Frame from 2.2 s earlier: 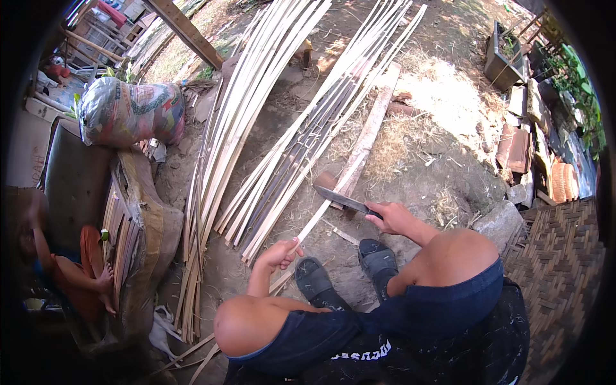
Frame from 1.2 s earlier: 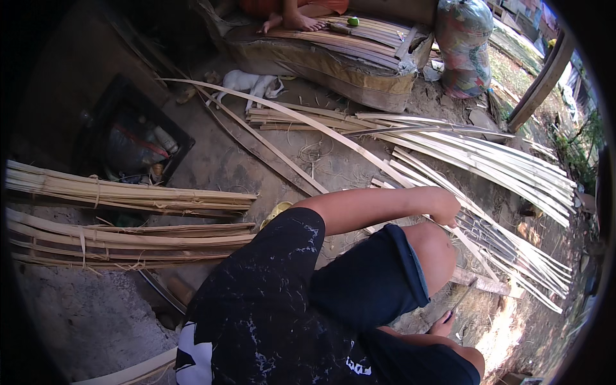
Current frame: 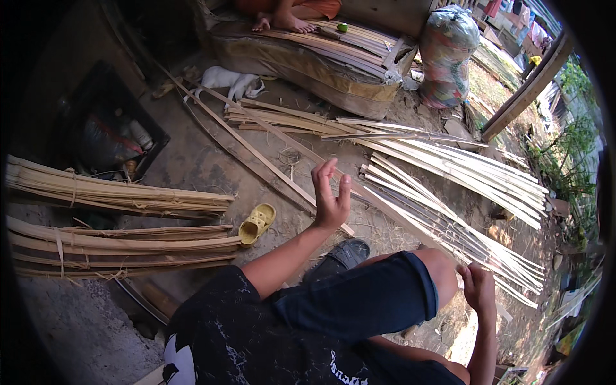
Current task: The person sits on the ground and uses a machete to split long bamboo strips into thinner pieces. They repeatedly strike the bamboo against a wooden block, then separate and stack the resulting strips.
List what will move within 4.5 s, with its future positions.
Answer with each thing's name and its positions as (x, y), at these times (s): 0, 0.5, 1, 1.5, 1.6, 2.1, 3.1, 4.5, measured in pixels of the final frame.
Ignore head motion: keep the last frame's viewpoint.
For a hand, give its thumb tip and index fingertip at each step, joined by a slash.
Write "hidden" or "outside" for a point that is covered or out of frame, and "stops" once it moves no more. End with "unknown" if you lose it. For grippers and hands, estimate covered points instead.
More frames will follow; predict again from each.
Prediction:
single pale bamboo strip: (358, 189) (348, 184) (347, 192) (357, 157) (395, 103) hidden hidden hidden
small bunch of dark and pale bamboo strips: (265, 164) (265, 164) (265, 164) (265, 164) (265, 164) (288, 176) (308, 166) (409, 191)
left hand: (350, 180)/(337, 163) (270, 136)/(287, 130) (256, 152)/(269, 169) (264, 181)/(254, 187) (286, 182)/(268, 188) (282, 175)/(275, 179) (330, 182)/(334, 184) (285, 116)/(291, 127)
right hand: (464, 267)/(467, 276) (470, 280)/(472, 294) (467, 281)/(468, 291) (500, 262)/(495, 283) (510, 259)/(502, 281) (449, 228)/(450, 213) (436, 246)/(441, 223) (476, 270)/(491, 253)

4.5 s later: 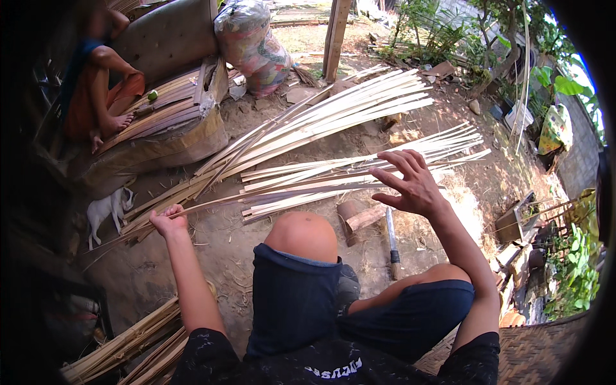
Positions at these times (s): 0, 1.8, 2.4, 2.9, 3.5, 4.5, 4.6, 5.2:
small bunch of dark and pale bamboo strips: (260, 193) (278, 162) (278, 152) (271, 158) (328, 162) (339, 89) (347, 68) (279, 92)
left hand: (152, 209)/(161, 214) (159, 203)/(167, 205) (173, 192)/(182, 192) (248, 155)/(266, 152) (265, 228)/(237, 174) (302, 179)/(293, 144) (302, 165)/(296, 163) (263, 175)/(258, 176)
right hand: (379, 193)/(376, 171) (334, 178)/(336, 173) (304, 163)/(303, 167) (316, 152)/(311, 136) (496, 82)/(486, 76) unknown

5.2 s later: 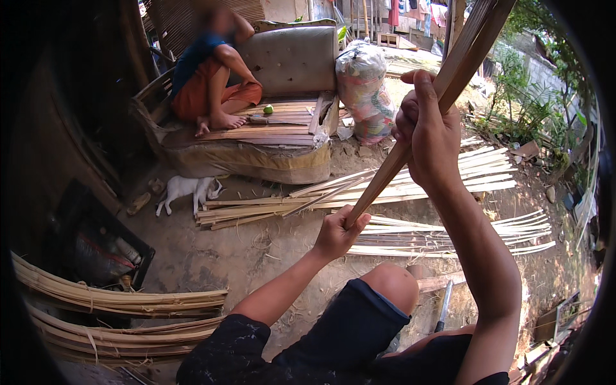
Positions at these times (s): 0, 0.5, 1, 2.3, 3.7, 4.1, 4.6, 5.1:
small bunch of dark and pale bamboo strips: (399, 154) (425, 183) (441, 187) (432, 194) (441, 182) (441, 187) (436, 189) (397, 186)
left hand: (369, 219)/(363, 219) (374, 232)/(377, 223) (383, 226)/(378, 219) (385, 225)/(387, 220) (388, 224)/(374, 205) (393, 221)/(377, 219) (407, 230)/(387, 235) (385, 228)/(376, 231)
right hand: (423, 74)/(404, 78) (482, 111)/(441, 116) (513, 131)/(475, 134) (494, 147)/(480, 147) (531, 151)/(493, 139) (548, 144)/(506, 123) (555, 102)/(510, 84) unknown

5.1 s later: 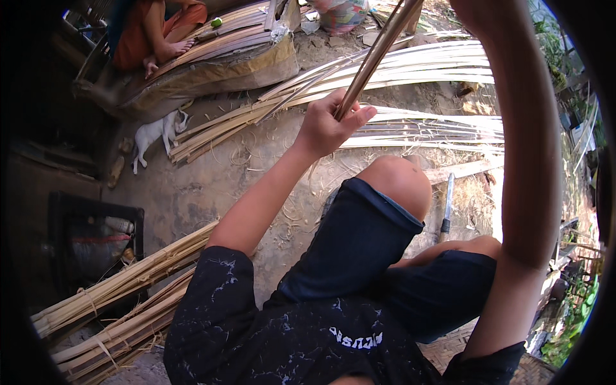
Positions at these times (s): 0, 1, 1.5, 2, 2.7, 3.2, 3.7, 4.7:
small bunch of dark and pale bamboo strips: (373, 60) (404, 95) (435, 102) (427, 87) (399, 90) (387, 113) (394, 113) (388, 106)
left hand: (367, 112)/(356, 117) (332, 160)/(333, 161) (351, 172)/(350, 160) (329, 151)/(328, 160) (316, 160)/(314, 173) (304, 184)/(302, 196) (303, 196)/(301, 208) (305, 186)/(302, 199)

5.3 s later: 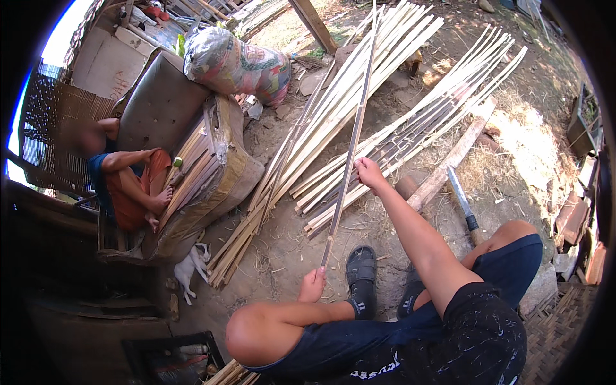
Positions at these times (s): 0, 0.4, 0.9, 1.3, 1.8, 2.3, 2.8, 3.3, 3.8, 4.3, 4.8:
small bunch of dark and pale bamboo strips: (353, 146) (352, 146) (352, 144) (354, 139) (351, 141) (340, 158) (353, 154) (342, 155) (306, 164) (327, 157) (317, 168)
left hand: (322, 268)/(324, 280) (320, 270)/(323, 282) (321, 271)/(324, 282) (321, 270)/(324, 280) (319, 270)/(321, 281) (317, 272)/(320, 283) (323, 266)/(327, 268) (329, 222)/(332, 232) (297, 195)/(295, 208) (320, 210)/(317, 222) (313, 213)/(310, 225)
right hand: (356, 162)/(353, 165) (352, 164)/(351, 168) (361, 158)/(362, 157) (371, 150)/(370, 152) (355, 160)/(357, 166) (340, 158)/(330, 170) (347, 168)/(342, 181) (346, 153)/(345, 161) (453, 78)/(456, 82) (406, 154)/(412, 151) (401, 136)/(398, 141)

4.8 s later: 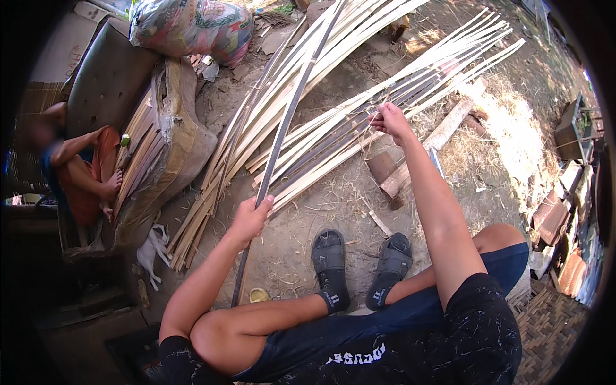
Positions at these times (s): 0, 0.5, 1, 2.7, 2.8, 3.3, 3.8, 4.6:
small bunch of dark and pale bamboo strips: (278, 142) (280, 140) (277, 135) (277, 172) stops
thin bamboo tying strand: (372, 120) (366, 117) (318, 129) (283, 216) (282, 215) (289, 208) (324, 199) (283, 215)
left hand: (273, 197)/(270, 211) (275, 194)/(274, 205) (270, 192)/(270, 205) (273, 194)/(284, 211) stops
right hand: (380, 106)/(377, 111) (365, 108)/(369, 116) (319, 130)/(320, 129) (283, 221)/(287, 219) (285, 215)/(288, 216) (296, 205)/(299, 202) (338, 191)/(338, 193) (287, 217)/(285, 221)

